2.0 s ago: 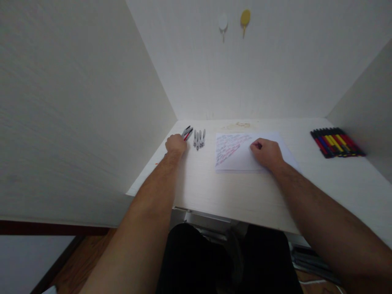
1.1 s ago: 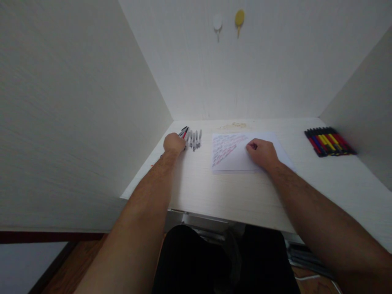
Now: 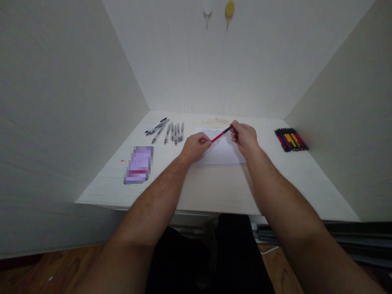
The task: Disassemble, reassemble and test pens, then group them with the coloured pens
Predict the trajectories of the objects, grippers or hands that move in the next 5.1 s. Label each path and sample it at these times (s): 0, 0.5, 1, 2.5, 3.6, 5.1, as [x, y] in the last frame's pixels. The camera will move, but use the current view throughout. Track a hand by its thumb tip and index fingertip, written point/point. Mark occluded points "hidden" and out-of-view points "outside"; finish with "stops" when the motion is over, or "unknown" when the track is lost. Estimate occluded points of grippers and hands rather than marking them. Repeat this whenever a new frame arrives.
left hand: [211, 144]/[210, 144] [215, 152]/[213, 147] [215, 149]/[212, 145] [212, 145]/[212, 149] stops
right hand: [233, 120]/[234, 127] [228, 126]/[231, 134] [227, 126]/[231, 135] [226, 129]/[225, 129] [227, 129]/[229, 131] [226, 129]/[230, 133]

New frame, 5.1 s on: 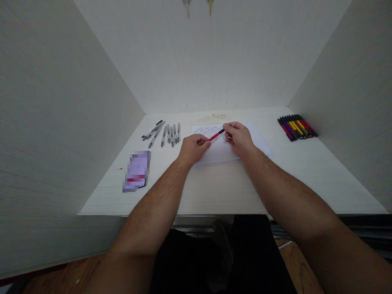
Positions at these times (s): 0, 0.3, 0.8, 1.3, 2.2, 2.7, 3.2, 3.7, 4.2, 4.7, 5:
red pen barrel: [212, 138] [213, 140] [214, 140] [211, 137] [210, 137] [208, 137] [208, 137] [204, 137] [203, 146] [202, 152] [202, 152]
black pen grip section: [221, 131] [221, 132] [223, 129] [225, 127] [230, 122] [239, 119] [238, 119] [238, 120] [231, 123] [226, 125] [225, 124]
thin pen ink refill: hidden hidden hidden hidden [219, 130] [224, 126] [222, 127] [222, 128] [217, 135] [214, 136] [213, 136]
left hand: [210, 143]/[209, 143] [211, 144]/[211, 143] [211, 144]/[213, 147] [209, 143]/[208, 141] [206, 141]/[208, 141] [204, 140]/[207, 140] [205, 139]/[206, 140] [203, 141]/[202, 144] [206, 142]/[201, 149] [212, 142]/[211, 141] [209, 141]/[210, 142]
right hand: [222, 124]/[227, 128] [222, 126]/[227, 124] [224, 129]/[227, 121] [217, 126]/[222, 130] [225, 117]/[226, 122] [237, 112]/[236, 118] [235, 113]/[234, 119] [234, 113]/[234, 120] [226, 117]/[227, 123] [219, 122]/[221, 126] [222, 120]/[220, 126]

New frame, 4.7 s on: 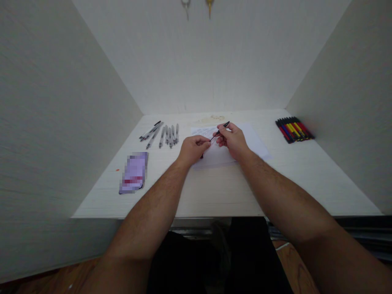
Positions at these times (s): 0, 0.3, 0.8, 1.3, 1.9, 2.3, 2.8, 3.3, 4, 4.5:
black pen grip section: [224, 127] [223, 126] [233, 123] [211, 147] [204, 149] stops
thin pen ink refill: [213, 138] [211, 138] [205, 130] [202, 131] [211, 138] [206, 132] [202, 129] [210, 133] [211, 139] [215, 135]
left hand: [210, 143]/[209, 143] [207, 143]/[208, 144] [201, 140]/[202, 141] [199, 140]/[199, 142] [207, 145]/[207, 145] [201, 141]/[203, 142] [199, 138]/[200, 140] [204, 142]/[205, 143] stops
right hand: [217, 124]/[220, 128] [220, 121]/[218, 128] [229, 120]/[226, 127] [212, 141]/[214, 141] [217, 130]/[219, 132] [222, 129]/[223, 130] [213, 143]/[213, 143] [214, 135]/[214, 135] [216, 129]/[219, 134] [221, 126]/[222, 129]

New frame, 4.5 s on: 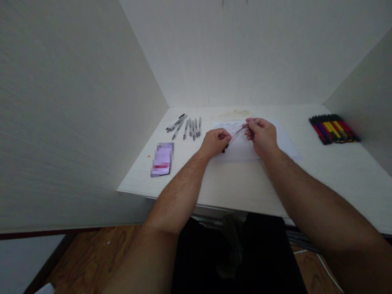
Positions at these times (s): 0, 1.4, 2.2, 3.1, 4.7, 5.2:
thin pen ink refill: [241, 130] [233, 145] stops
left hand: [229, 138]/[229, 139] [216, 136]/[217, 136] [216, 138]/[216, 138] [216, 134]/[218, 136] [215, 134]/[217, 135] [215, 131]/[215, 132]
right hand: [247, 121]/[247, 124] [255, 129]/[253, 132] [256, 129]/[253, 132] [258, 131]/[256, 132] [255, 131]/[254, 134] [250, 115]/[250, 118]

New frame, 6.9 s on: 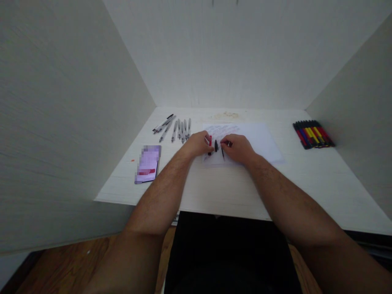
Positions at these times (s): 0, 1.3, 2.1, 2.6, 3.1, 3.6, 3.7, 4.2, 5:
red pen barrel: [210, 144] [208, 142] [210, 136] [214, 137] [216, 140] stops
thin pen ink refill: [222, 150] hidden hidden [236, 131] [239, 127] [235, 129] [233, 131] [229, 134] [230, 132]
left hand: [211, 150]/[210, 143] [210, 145]/[205, 141] [209, 144]/[209, 141] [215, 139]/[218, 140] [214, 143]/[218, 145] stops
right hand: [223, 145]/[221, 145] [233, 143]/[232, 141] [235, 138]/[230, 135] [240, 125]/[245, 127] [247, 119]/[249, 125] [243, 121]/[245, 126] [240, 123]/[242, 127] [231, 130]/[232, 134] [233, 129]/[233, 130]

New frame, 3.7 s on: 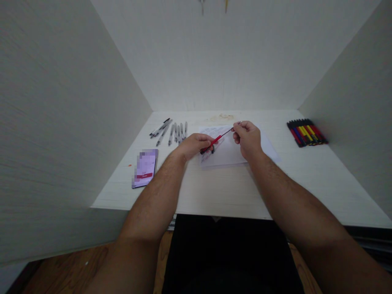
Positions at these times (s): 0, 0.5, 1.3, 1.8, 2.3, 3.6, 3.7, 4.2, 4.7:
red pen barrel: [213, 143] [213, 144] [213, 143] [213, 144] [214, 144] [208, 136] stops
thin pen ink refill: [227, 132] [224, 135] [224, 133] [224, 135] [224, 135] [216, 121] stops
left hand: [211, 145]/[216, 146] [211, 146]/[216, 147] [212, 146]/[215, 146] [212, 146]/[216, 147] [212, 146]/[216, 147] [209, 138]/[212, 137] stops
right hand: [233, 124]/[236, 128] [225, 131]/[227, 135] [227, 130]/[227, 132] [227, 131]/[228, 132] [225, 133]/[227, 132] [217, 152]/[217, 146] [218, 151]/[218, 146] [220, 149]/[220, 148] [224, 146]/[221, 147]

